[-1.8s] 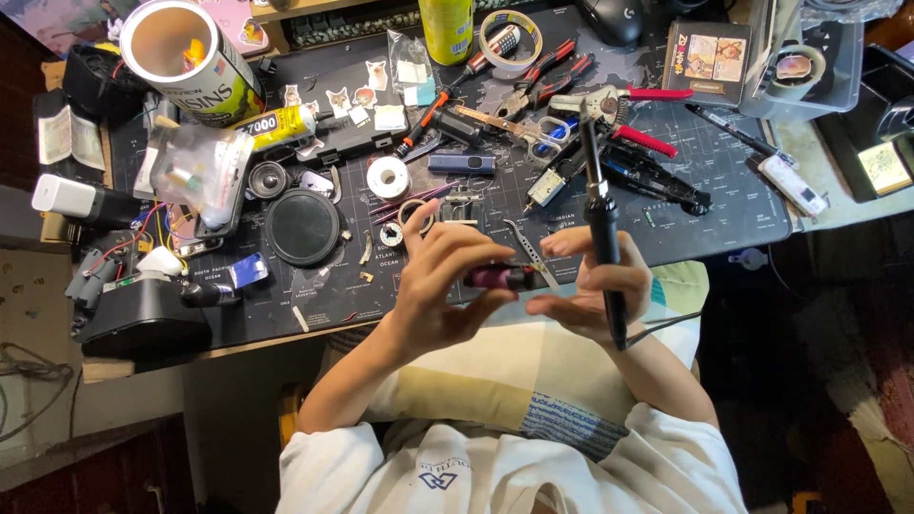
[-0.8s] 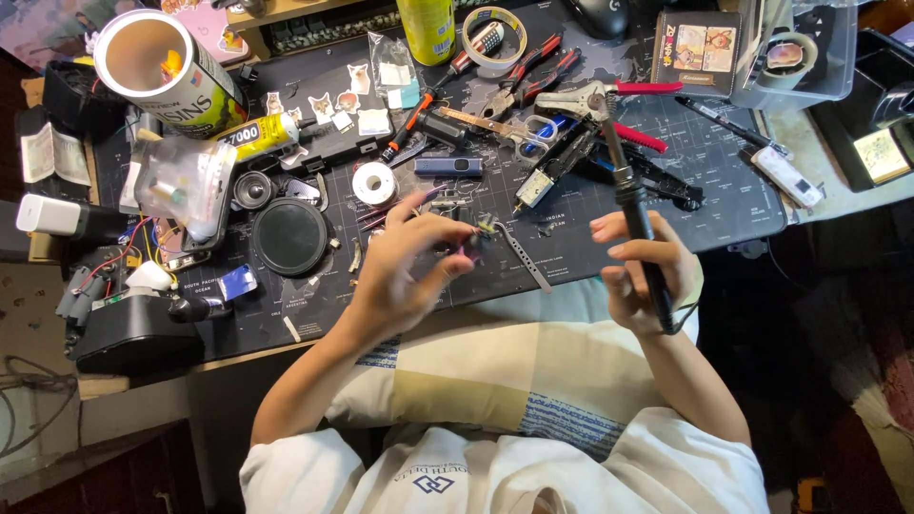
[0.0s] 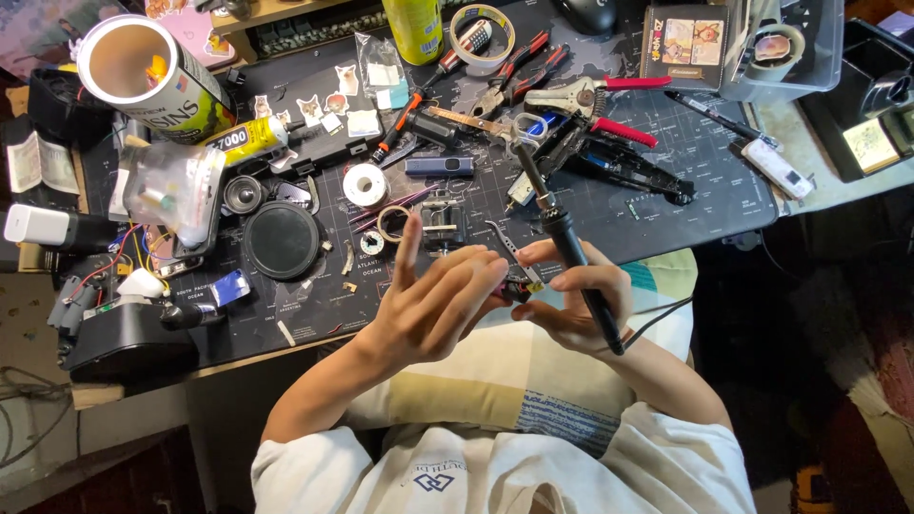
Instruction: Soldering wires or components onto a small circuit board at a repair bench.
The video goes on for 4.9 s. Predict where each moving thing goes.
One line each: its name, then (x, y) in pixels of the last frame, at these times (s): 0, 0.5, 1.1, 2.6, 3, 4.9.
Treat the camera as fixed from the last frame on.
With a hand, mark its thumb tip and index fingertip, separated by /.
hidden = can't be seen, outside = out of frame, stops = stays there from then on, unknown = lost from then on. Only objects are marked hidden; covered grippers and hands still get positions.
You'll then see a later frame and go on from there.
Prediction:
black soldering iron: (563, 240) (576, 271) (603, 308) (714, 498) (721, 510) (723, 492)
circuit board with purple battery: (514, 290) (523, 299) (531, 321) (586, 501) stops
left hand: (508, 291)/(507, 265) (513, 306)/(511, 288) (489, 323)/(504, 325) (405, 503)/outside (544, 467)/(546, 487) (501, 435)/(503, 438)
right hand: (516, 311)/(551, 283) (526, 325)/(559, 320) (541, 348)/(571, 348) (703, 511)/outside outside (691, 509)/outside

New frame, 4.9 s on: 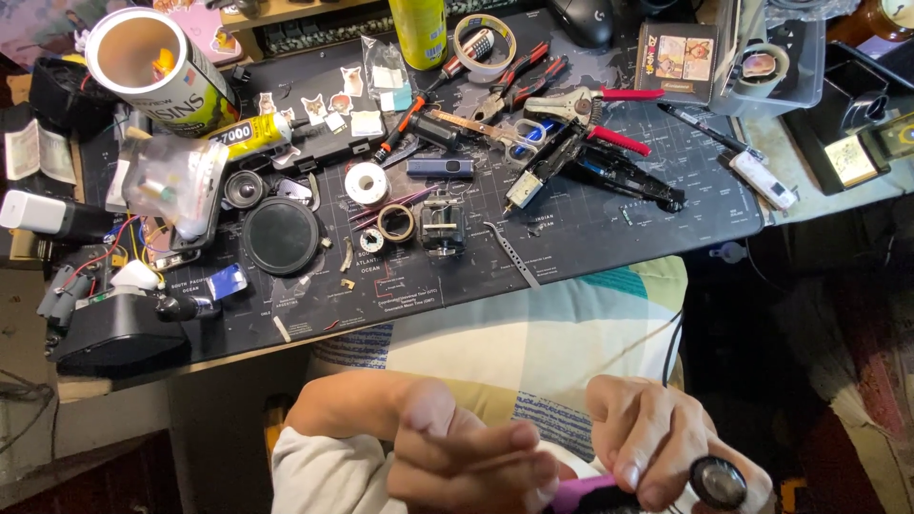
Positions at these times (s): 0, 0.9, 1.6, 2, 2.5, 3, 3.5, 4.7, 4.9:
black soldering iron: (718, 483) (714, 464) (641, 300) (637, 287) (627, 281) (635, 298) (715, 446) (699, 446) (697, 443)
circuit board with purple battery: (588, 495) (593, 491) (555, 351) (549, 326) (543, 315) (550, 344) (611, 477) (604, 477) (602, 476)
left hand: (498, 433)/(500, 436) (529, 447)/(549, 481) (527, 336)/(516, 334) (533, 357)/(522, 300) (520, 340)/(522, 291) (524, 361)/(529, 329) (533, 479)/(574, 474) (553, 478)/(571, 488) (555, 480)/(571, 489)
right hand: (688, 499)/outside (696, 487)/(707, 508) (590, 367)/(654, 355) (579, 343)/(642, 345) (571, 326)/(632, 337) (624, 373)/(655, 379) (716, 486)/(716, 502) (697, 487)/(701, 499) (697, 487)/(698, 495)

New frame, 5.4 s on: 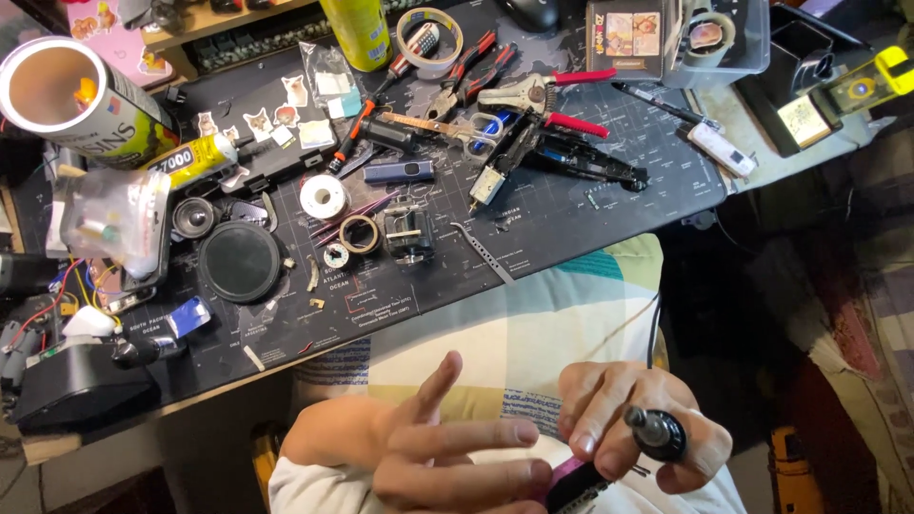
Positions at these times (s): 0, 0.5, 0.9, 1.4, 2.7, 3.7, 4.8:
black soldering iron: (658, 433) (654, 440) (643, 443) (641, 449) (627, 416) (653, 432) (590, 273)
circuit board with purple battery: (576, 484) (571, 490) (566, 491) (566, 490) (564, 480) (584, 494) (511, 321)
left hand: (523, 492)/(543, 494) (532, 487)/(548, 495) (510, 479)/(534, 487) (526, 483)/(533, 493) (493, 471)/(535, 488) (511, 489)/(528, 496) (479, 319)/(487, 309)
right hand: (665, 475)/(668, 486) (660, 479)/(654, 481) (655, 483)/(660, 493) (654, 481)/(625, 483) (641, 471)/(619, 463) (656, 485)/(661, 487) (544, 349)/(600, 332)

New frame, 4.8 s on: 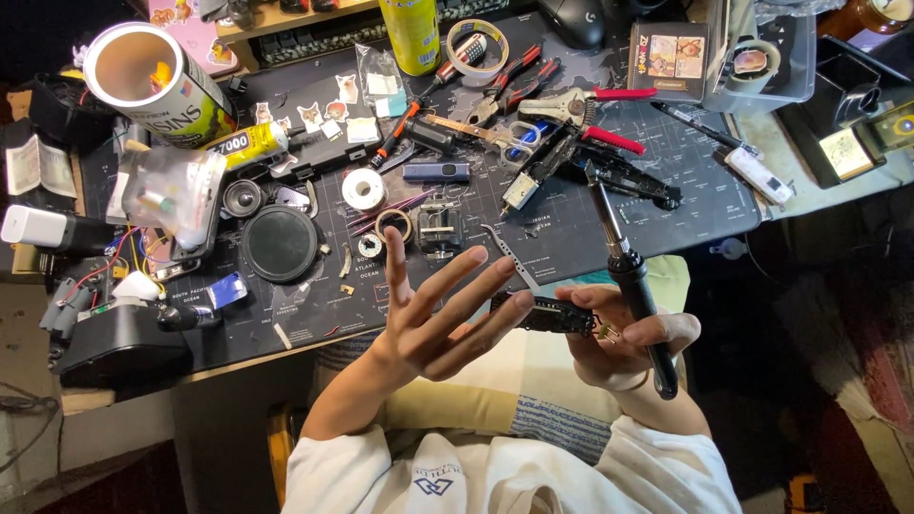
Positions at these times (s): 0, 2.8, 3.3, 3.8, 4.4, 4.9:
black soldering iron: (628, 274) hidden hidden hidden outside outside
circuit board with purple battery: (547, 313) (370, 247) (354, 263) (385, 271) (473, 286) (512, 269)
left hand: (517, 306)/(527, 296) (358, 251)/(377, 227) (339, 265)/(359, 241) (365, 272)/(402, 242) (471, 286)/(495, 260) (524, 282)/(533, 245)

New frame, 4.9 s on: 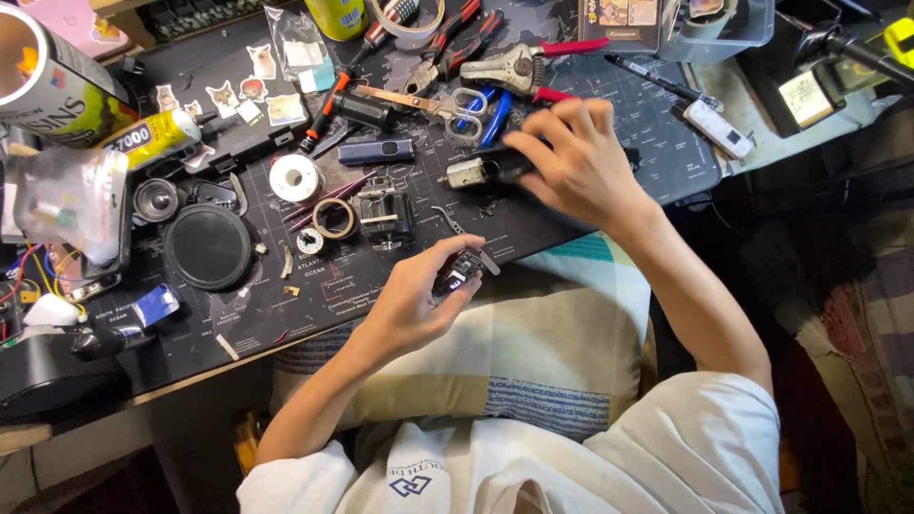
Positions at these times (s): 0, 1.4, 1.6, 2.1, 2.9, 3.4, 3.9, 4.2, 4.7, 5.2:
circuit board with purple battery: (458, 271) hidden hidden hidden (253, 374) (372, 287) (367, 283) (370, 283) (370, 270) (370, 264)
black trimmer housing with motor: (493, 168) (531, 161) stops
short red wire: (281, 337) (281, 337) (281, 337) (281, 337) (361, 307) (411, 288) (405, 288) (412, 277) (415, 278) (421, 285)
left hand: (473, 284)/(479, 244) (529, 240)/(547, 215) (511, 261)/(527, 237) (335, 349)/(356, 309) (267, 378)/(249, 349) (372, 291)/(362, 272) (371, 288)/(362, 263) (373, 283)/(368, 264) (370, 271)/(369, 261) (367, 267)/(366, 257)
right hand: (518, 162)/(517, 141) (611, 175)/(604, 163) (544, 208)/(556, 174) (482, 212)/(490, 191) (273, 329)/(294, 325) (403, 285)/(409, 286) (396, 281)/(399, 281) (402, 265)/(408, 270) (405, 262)/(417, 264) (415, 268)/(424, 267)

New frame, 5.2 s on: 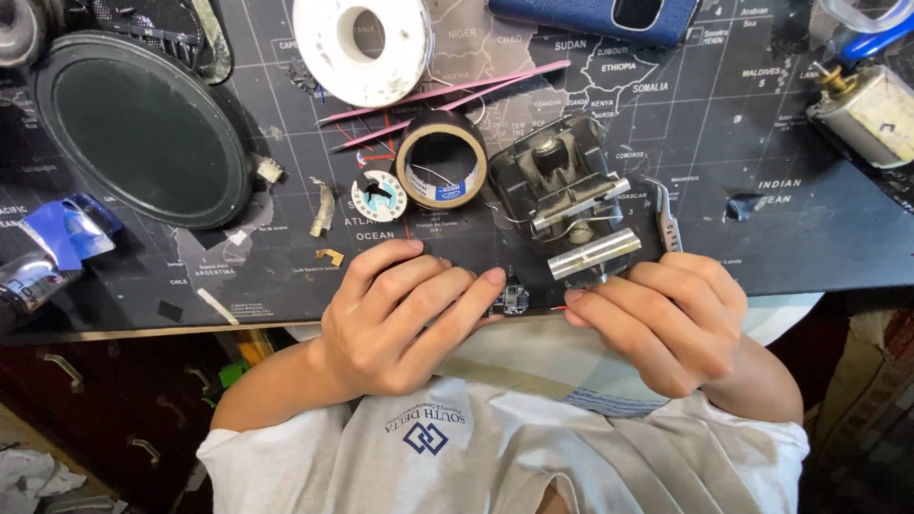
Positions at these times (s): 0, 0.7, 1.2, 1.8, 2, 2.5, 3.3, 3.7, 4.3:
circuit board with purple battery: (504, 298) (508, 295) (508, 296) (500, 315) (503, 315) (504, 321) (483, 334) (479, 345) (473, 355)
short red wire: (558, 308) (556, 308) (557, 306) (551, 305) (551, 302) (561, 327) (539, 368) (522, 411) (473, 394)
left hand: (499, 306)/(497, 277) (491, 296)/(495, 276) (492, 294)/(494, 280) (499, 322)/(499, 286) (503, 318)/(500, 287) (514, 329)/(504, 292) (471, 331)/(435, 299) (516, 447)/(520, 442) (464, 425)/(461, 418)
right hand: (571, 303)/(580, 293) (565, 307)/(581, 295) (566, 304)/(580, 295) (564, 312)/(573, 302) (565, 311)/(574, 297) (578, 345)/(593, 318) (555, 409)/(562, 377) (530, 461)/(526, 424) (513, 404)/(508, 386)

